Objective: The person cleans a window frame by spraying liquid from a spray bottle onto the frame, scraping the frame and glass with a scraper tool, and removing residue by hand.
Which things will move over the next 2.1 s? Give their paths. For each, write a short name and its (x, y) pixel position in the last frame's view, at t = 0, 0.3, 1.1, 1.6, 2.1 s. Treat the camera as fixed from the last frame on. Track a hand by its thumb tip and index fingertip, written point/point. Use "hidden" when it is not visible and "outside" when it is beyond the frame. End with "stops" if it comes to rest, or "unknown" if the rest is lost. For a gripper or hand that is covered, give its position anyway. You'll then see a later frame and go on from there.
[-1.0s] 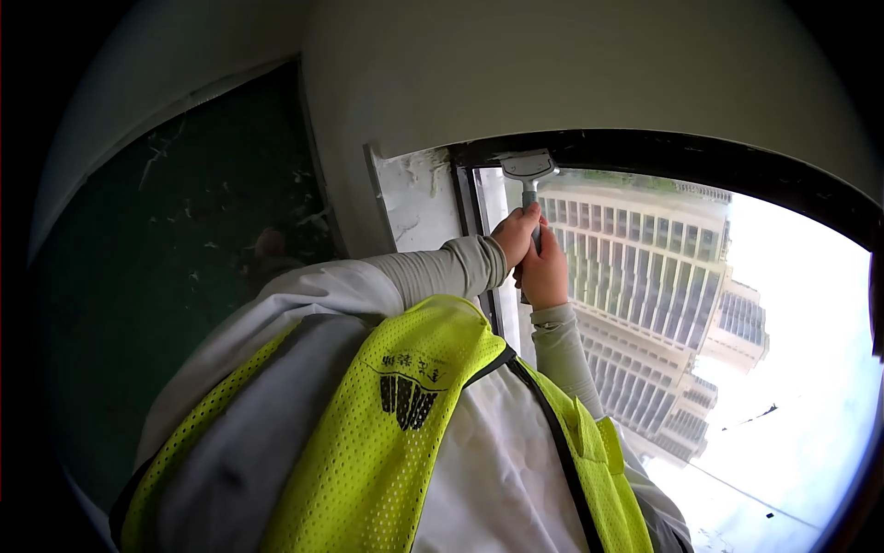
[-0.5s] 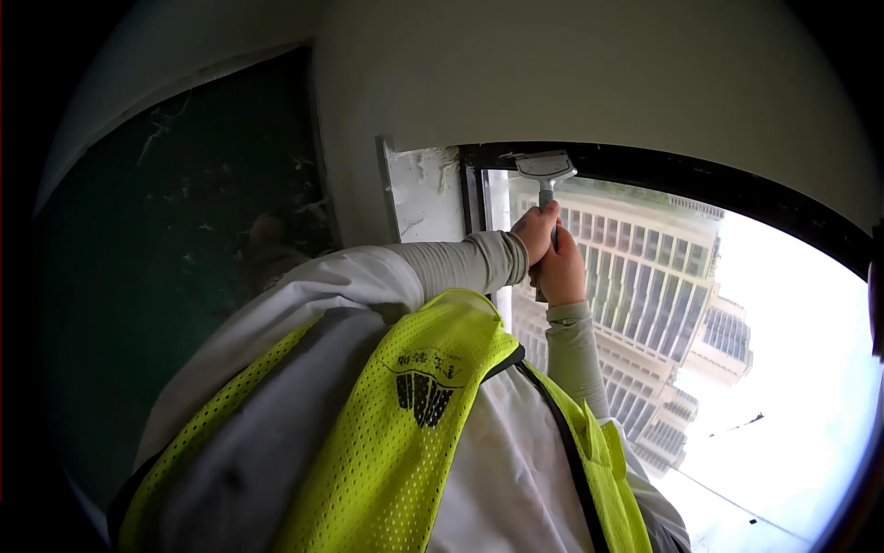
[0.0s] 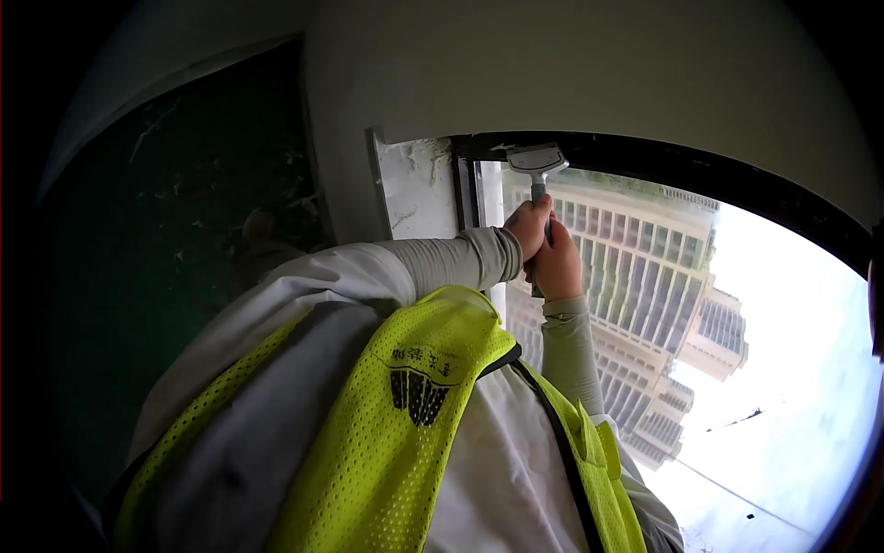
gray wide-blade scraper: (539, 181) (529, 179) (502, 175) (510, 190) (502, 183)
left hand: (543, 197)/(548, 217) (536, 194)/(540, 216) (508, 184)/(520, 204) (513, 204)/(517, 223) (503, 197)/(509, 220)
right hand: (538, 228)/(539, 213) (528, 222)/(529, 209) (503, 215)/(508, 205) (499, 234)/(508, 225) (494, 226)/(507, 217)

